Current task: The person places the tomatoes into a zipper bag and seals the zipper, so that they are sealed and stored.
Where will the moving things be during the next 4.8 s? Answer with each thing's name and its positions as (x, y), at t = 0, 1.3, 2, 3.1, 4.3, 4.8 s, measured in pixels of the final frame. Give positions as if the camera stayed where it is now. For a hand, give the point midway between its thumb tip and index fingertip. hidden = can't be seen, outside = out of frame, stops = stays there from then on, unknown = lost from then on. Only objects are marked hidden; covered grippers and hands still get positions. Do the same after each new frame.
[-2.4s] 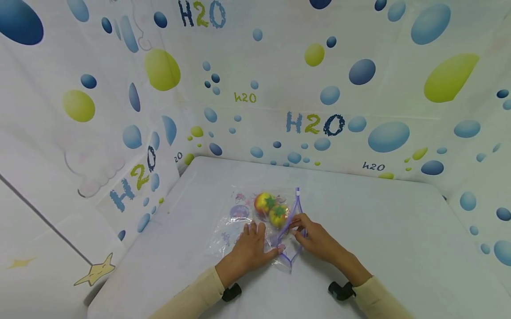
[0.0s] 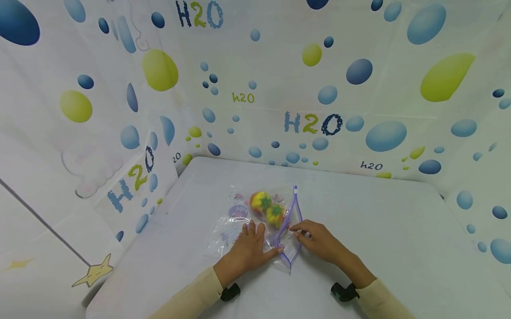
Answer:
clear zipper bag with purple seal: (255, 225) (256, 225) (259, 227) (263, 235) (274, 251) (281, 257)
red and yellow tomato: (260, 202) (260, 202) (258, 206) (252, 218) (254, 235) (259, 245)
yellow-red tomato with green stem: (275, 214) (275, 214) (278, 217) (276, 219) (278, 228) (280, 231)
left hand: (266, 241) (265, 234) (265, 244) (275, 265) (293, 293) (303, 298)
right hand: (286, 234) (285, 261) (295, 261) (310, 243) (314, 225) (312, 221)

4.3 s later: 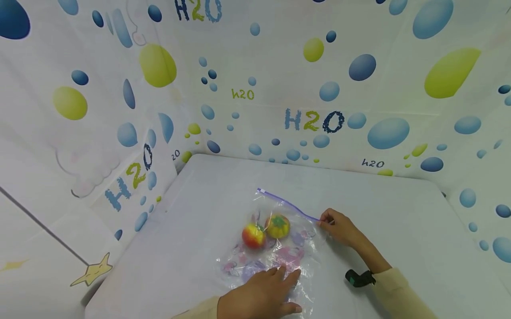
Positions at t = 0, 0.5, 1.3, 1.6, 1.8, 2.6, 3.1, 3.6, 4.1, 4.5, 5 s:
clear zipper bag with purple seal: (274, 250) (281, 256) (287, 260) stops
red and yellow tomato: (254, 235) (259, 245) (261, 248) (261, 248) (261, 248) (261, 248) (259, 248) (260, 245) stops
left hand: (293, 293) (303, 298) (294, 252) (266, 223) (253, 213) (248, 214) (244, 214) (241, 212) (241, 214) (242, 209) (243, 206)

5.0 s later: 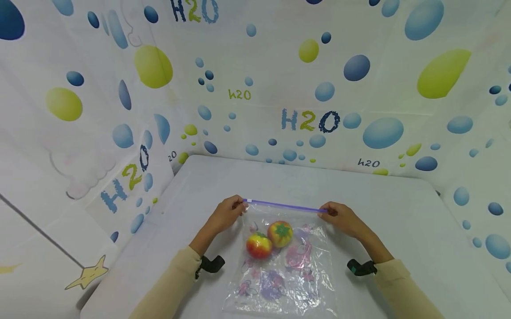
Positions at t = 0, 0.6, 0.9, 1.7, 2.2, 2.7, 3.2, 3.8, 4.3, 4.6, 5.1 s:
right hand: (313, 214) (278, 202) (255, 200) (245, 203) (246, 205) (247, 205) (247, 204) (246, 206) (247, 206) (248, 207) (256, 207)

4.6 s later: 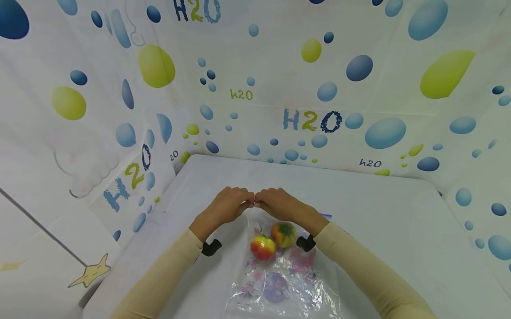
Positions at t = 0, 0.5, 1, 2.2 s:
right hand: (249, 207) (257, 207) (267, 209) unknown

